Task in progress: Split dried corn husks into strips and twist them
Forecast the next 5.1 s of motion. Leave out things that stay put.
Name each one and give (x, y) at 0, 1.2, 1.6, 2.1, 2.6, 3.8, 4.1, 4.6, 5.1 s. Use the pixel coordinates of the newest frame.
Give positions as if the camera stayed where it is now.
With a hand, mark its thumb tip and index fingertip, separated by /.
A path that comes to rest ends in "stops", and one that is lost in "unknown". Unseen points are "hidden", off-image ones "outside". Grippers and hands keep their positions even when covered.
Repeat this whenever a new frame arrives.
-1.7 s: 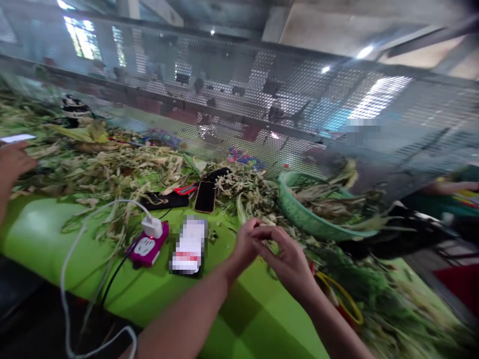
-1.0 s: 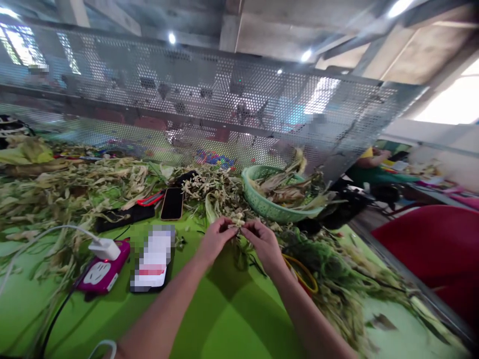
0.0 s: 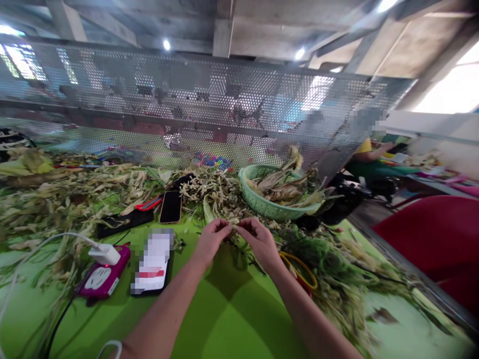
small twisted corn husk piece: (234, 222) (228, 223) (221, 221) (210, 170) hidden hidden hidden hidden hidden
left hand: (235, 226)/(232, 227) (228, 221)/(227, 221) (224, 216)/(222, 216) (205, 167)/(209, 165) (212, 196)/(207, 191) (222, 217)/(222, 203) (223, 215)/(226, 203) stops
right hand: (239, 228)/(238, 227) (234, 233)/(236, 235) (234, 234)/(235, 238) (232, 241)/(228, 237) (232, 245)/(226, 244) (257, 185)/(255, 180) (284, 189)/(288, 190) (294, 191)/(295, 193) (309, 176)/(302, 177)

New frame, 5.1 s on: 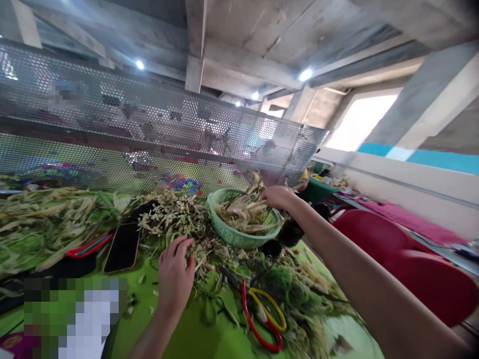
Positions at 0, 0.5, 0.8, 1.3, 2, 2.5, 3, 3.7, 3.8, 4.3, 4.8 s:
pale dried corn husk strips: (258, 193) (252, 189) (204, 253) (203, 224) (213, 232) (228, 223) (205, 237) (204, 235) (206, 233) (213, 236) (196, 234)
left hand: (190, 254)/(194, 240) (195, 250)/(194, 235) (206, 256)/(207, 251) (203, 251)/(203, 244) (204, 258)/(207, 256) (191, 250)/(191, 244) (204, 255)/(202, 252) (192, 247)/(192, 249) (180, 241)/(180, 244) (190, 249)/(188, 236) (197, 253)/(197, 259)
right hand: (269, 203)/(263, 204) (257, 195)/(252, 201) (215, 234)/(213, 243) (201, 239)/(203, 238) (211, 243)/(211, 241) (223, 235)/(224, 240) (206, 252)/(207, 255) (207, 252)/(213, 257) (210, 251)/(218, 256) (211, 248)/(213, 252) (199, 258)/(203, 261)

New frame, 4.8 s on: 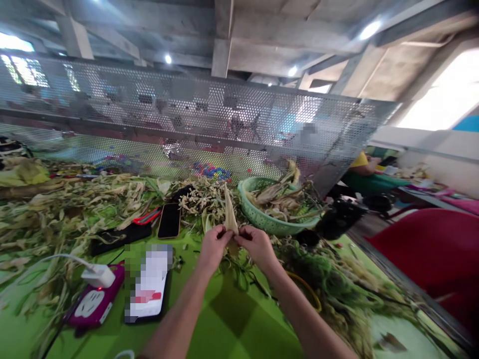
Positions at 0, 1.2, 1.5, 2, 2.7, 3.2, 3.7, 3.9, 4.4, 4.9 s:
pale dried corn husk strips: (231, 215) (228, 215) (228, 215) (217, 204) (227, 212) (235, 214) (234, 217) (234, 216) (180, 202) (218, 208)
left hand: (233, 231)/(232, 237) (229, 234)/(229, 236) (231, 234)/(232, 237) (213, 217)/(212, 222) (226, 229)/(228, 227) (233, 233)/(232, 232) (231, 234)/(230, 234) (234, 234)/(233, 235) (183, 209)/(179, 209) (220, 223)/(218, 223)
right hand: (234, 237)/(238, 240) (238, 237)/(238, 239) (239, 236)/(238, 237) (259, 222)/(260, 225) (241, 228)/(243, 230) (234, 233)/(236, 230) (236, 237)/(237, 239) (238, 236)/(238, 237) (257, 224)/(259, 228) (236, 232)/(238, 234)

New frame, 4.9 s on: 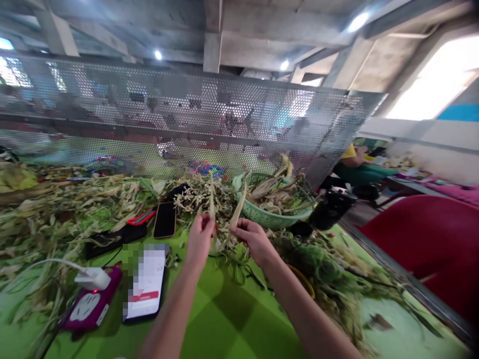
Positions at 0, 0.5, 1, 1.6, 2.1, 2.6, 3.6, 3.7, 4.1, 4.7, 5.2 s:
pale dried corn husk strips: (212, 204) (233, 210) (242, 228) (252, 227) (213, 200) (204, 199) (211, 204) (209, 205) (216, 210) (219, 212) (228, 212)
broad tan dried corn husk: hidden hidden hidden hidden hidden (288, 187) (225, 219) (222, 216) (233, 217) (238, 217) (243, 214)
left hand: (214, 219)/(213, 219) (231, 225)/(233, 228) (240, 236)/(242, 241) (240, 237)/(238, 245) (217, 218)/(215, 229) (217, 219)/(219, 226) (228, 226)/(227, 227) (227, 224)/(224, 225) (236, 230)/(231, 230) stops
right hand: (231, 227)/(233, 229) (230, 227)/(234, 225) (248, 214)/(241, 221) (276, 206)/(273, 210) (287, 189)/(284, 190) (298, 191)/(292, 191) (237, 219)/(228, 208) (237, 218)/(237, 204) (234, 226)/(237, 229) (233, 228)/(234, 228) (236, 232)/(234, 230)

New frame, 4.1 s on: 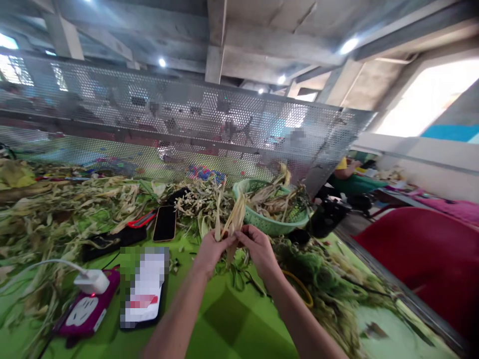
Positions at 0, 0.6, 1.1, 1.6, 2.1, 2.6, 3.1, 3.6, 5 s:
pale dried corn husk strips: (219, 214) (221, 217) (230, 217) (205, 208) (182, 204) (218, 213) (251, 223) (261, 225) (205, 218)
broad tan dried corn husk: (235, 222) (240, 222) (244, 219) (248, 221) hidden hidden hidden hidden hidden
left hand: (238, 235)/(232, 235) (234, 235)/(231, 234) (235, 234)/(235, 234) (222, 224)/(220, 226) (200, 215)/(198, 218) (232, 231)/(230, 233) (257, 255)/(256, 243) unknown
right hand: (236, 231)/(238, 235) (235, 233)/(235, 233) (237, 238)/(234, 235) (246, 228)/(248, 231) unknown

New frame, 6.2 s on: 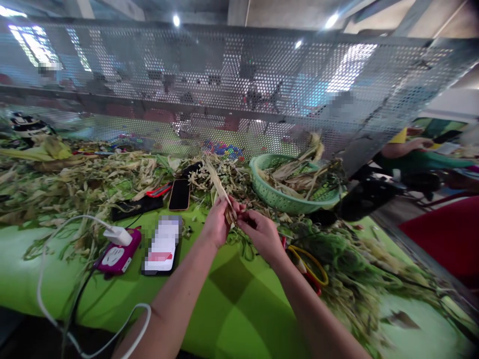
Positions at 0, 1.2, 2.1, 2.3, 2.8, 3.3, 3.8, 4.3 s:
pale dried corn husk strips: (222, 191) (222, 187) (221, 188) (225, 185) (266, 207) (267, 202) (267, 207) (260, 203)
left hand: (230, 198)/(231, 199) (234, 198)/(239, 198) (234, 198)/(235, 203) (236, 201)/(236, 206) (253, 223)/(255, 227) (263, 219)/(266, 214) (258, 221)/(258, 217) (257, 212)/(261, 219)
right hand: (238, 220)/(236, 221) (240, 220)/(238, 220) (236, 226)/(239, 225) (239, 222)/(242, 226) (268, 202)/(262, 203) (255, 210)/(255, 213) (260, 207)/(261, 210) (258, 210)/(252, 204)

